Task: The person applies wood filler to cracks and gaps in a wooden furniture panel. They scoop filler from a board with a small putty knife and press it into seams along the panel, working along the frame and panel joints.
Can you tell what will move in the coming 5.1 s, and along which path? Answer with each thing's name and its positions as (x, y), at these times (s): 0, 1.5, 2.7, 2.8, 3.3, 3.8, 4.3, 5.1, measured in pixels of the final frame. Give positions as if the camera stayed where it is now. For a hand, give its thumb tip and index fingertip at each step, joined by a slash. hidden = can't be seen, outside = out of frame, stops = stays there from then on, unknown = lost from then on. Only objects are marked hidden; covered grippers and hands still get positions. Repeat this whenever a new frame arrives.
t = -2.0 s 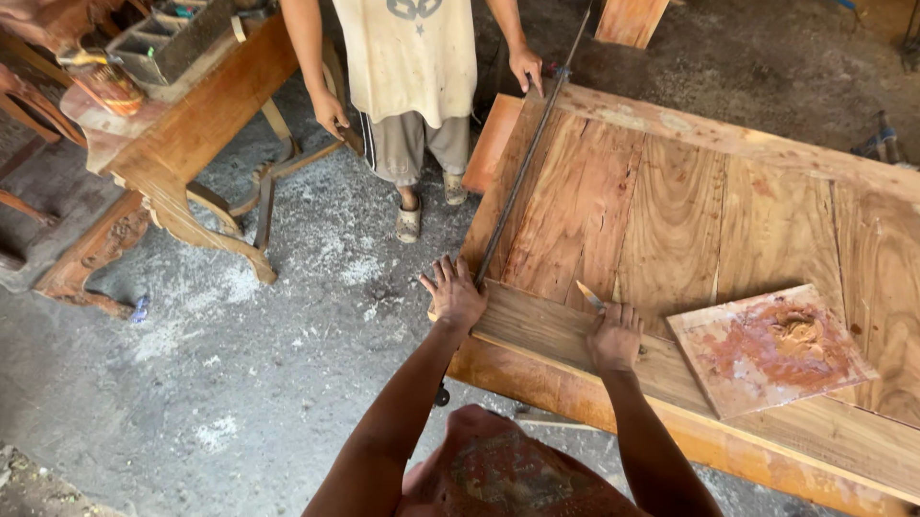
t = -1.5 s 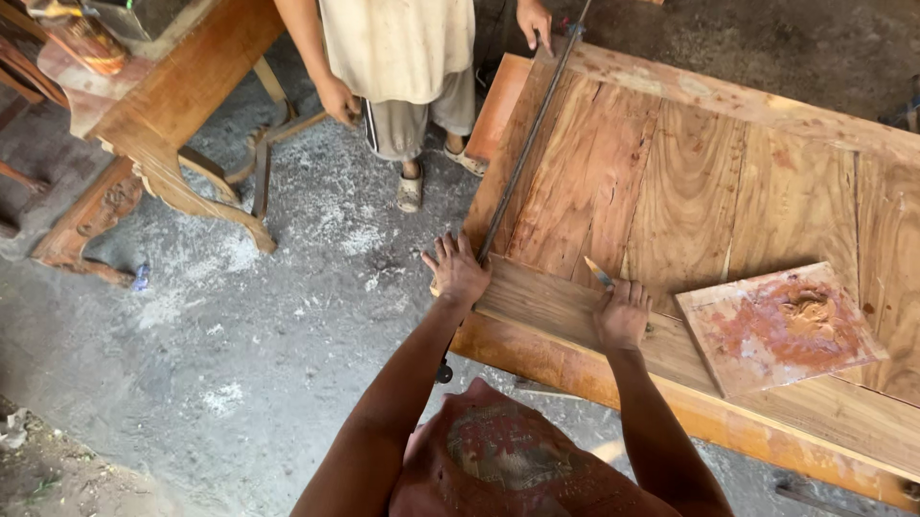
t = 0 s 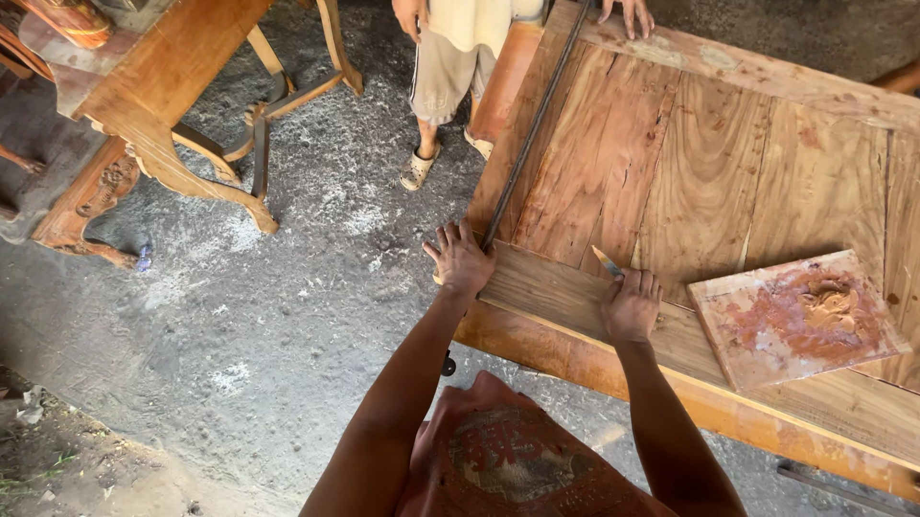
small putty knife: (614, 269) (615, 275) (615, 274) (615, 275) (612, 275) (732, 328) (840, 359) (759, 313)
left hand: (493, 249)/(459, 218) (495, 253)/(435, 225) (497, 253)/(440, 225) (497, 252)/(439, 225) (492, 239)/(453, 203) (489, 226)/(443, 200) (488, 236)/(443, 197) (482, 233)/(438, 206)
right hand: (620, 277)/(624, 271) (622, 281)/(623, 274) (623, 279)/(625, 273) (623, 279)/(625, 273) (619, 283)/(622, 279) (741, 341)/(739, 330) (844, 369)/(840, 350) (776, 327)/(762, 315)

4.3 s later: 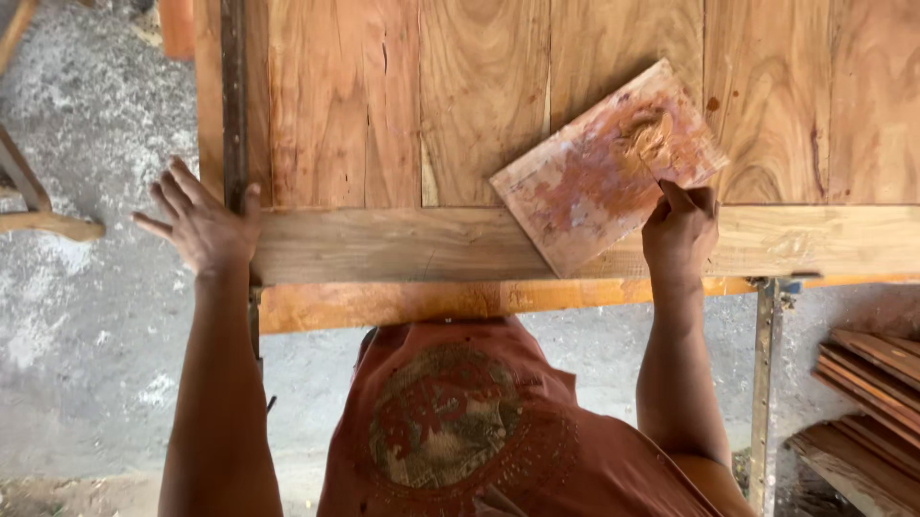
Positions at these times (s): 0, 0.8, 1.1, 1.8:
small putty knife: (661, 184) (576, 163) (446, 180) (382, 168)
left hand: (254, 187)/(167, 160) (246, 186)/(169, 174) (248, 186)/(175, 175) (252, 186)/(186, 178)
right hand: (667, 194)/(660, 174) (595, 173)/(578, 165) (465, 187)/(450, 178) (413, 175)/(387, 168)

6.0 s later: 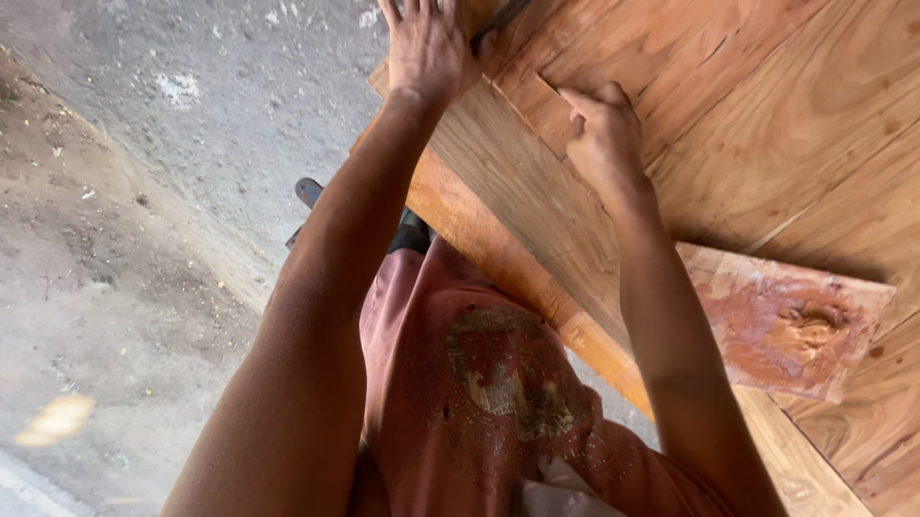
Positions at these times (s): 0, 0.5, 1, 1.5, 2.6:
small putty knife: (561, 93) (551, 78) (584, 122) (676, 239) (512, 103)
right hand: (587, 107)/(573, 80) (580, 98)/(568, 76) (595, 154)/(585, 129) (677, 261)/(679, 247) (518, 139)/(519, 117)

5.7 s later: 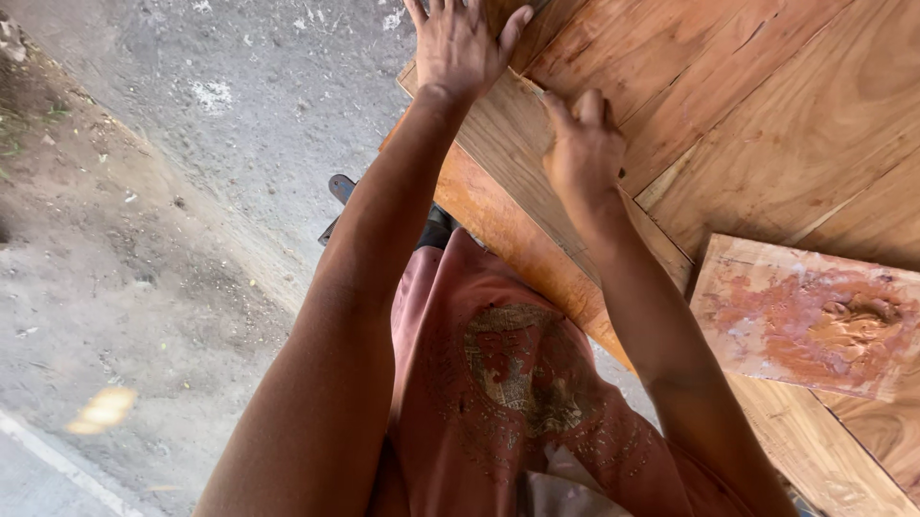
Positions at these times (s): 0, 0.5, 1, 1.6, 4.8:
small putty knife: (538, 90) (709, 188) (822, 357) (776, 304) (654, 104)
left hand: (523, 12)/outside (529, 15)/outside (510, 43)/outside (515, 29)/outside (530, 30)/(488, 5)
right hand: (551, 134)/(536, 103) (698, 207)/(715, 171) (811, 375)/(824, 357) (783, 317)/(787, 292) (649, 122)/(644, 117)

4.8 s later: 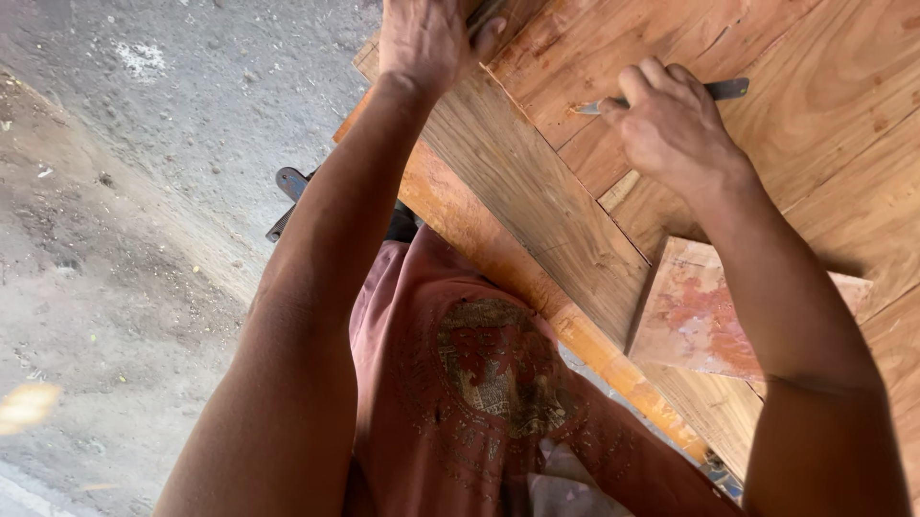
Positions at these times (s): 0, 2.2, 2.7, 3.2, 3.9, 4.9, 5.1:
small putty knife: (618, 103) (561, 154) (669, 129) (647, 133) (702, 244) (619, 372) (615, 384)
right hand: (613, 121)/(609, 116) (588, 178)/(571, 154) (678, 143)/(678, 126) (645, 145)/(655, 140) (698, 270)/(714, 241) (612, 398)/(625, 379) (609, 407)/(620, 393)

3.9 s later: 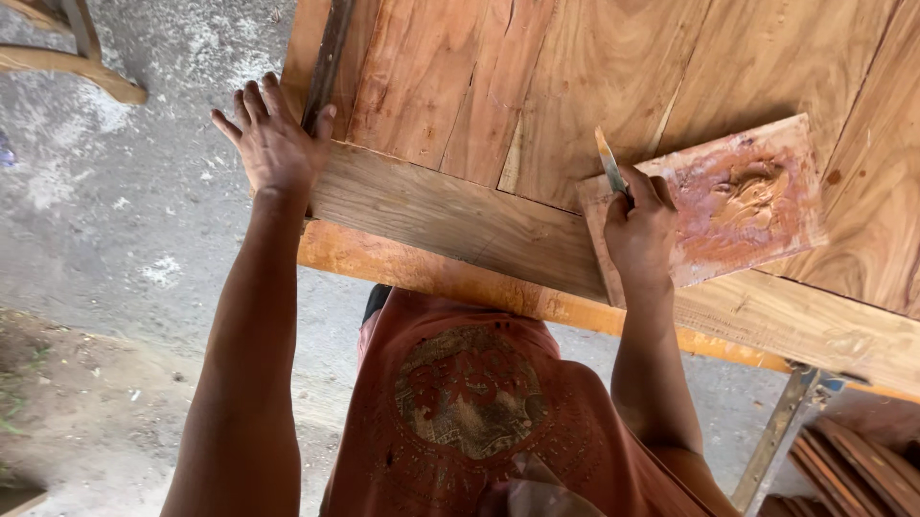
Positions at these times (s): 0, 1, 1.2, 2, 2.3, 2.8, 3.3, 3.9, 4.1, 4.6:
small putty knife: (614, 172) (620, 328) (625, 342) (756, 224) (717, 208) (782, 264) (745, 283) (631, 320) (626, 317) (589, 322)
wooden board with orange filler: (704, 210) (704, 210) (704, 210) (708, 215) (685, 200) (796, 213) (816, 232) stops
left hand: (329, 108)/(260, 74) (340, 151)/(276, 97) (334, 189)/(289, 139) (588, 271)/(563, 243) (580, 233)/(565, 232) (657, 271)/(660, 270) (522, 219)/(524, 198) (369, 114)/(332, 48) (368, 97)/(308, 24) (359, 102)/(290, 33)
right hand: (627, 197)/(621, 164) (630, 356)/(628, 332) (633, 366)/(634, 348) (749, 237)/(755, 208) (723, 238)/(715, 204) (802, 279)/(792, 257) (763, 294)/(755, 283) (641, 341)/(642, 325) (638, 341)/(638, 327) (596, 335)/(600, 322)

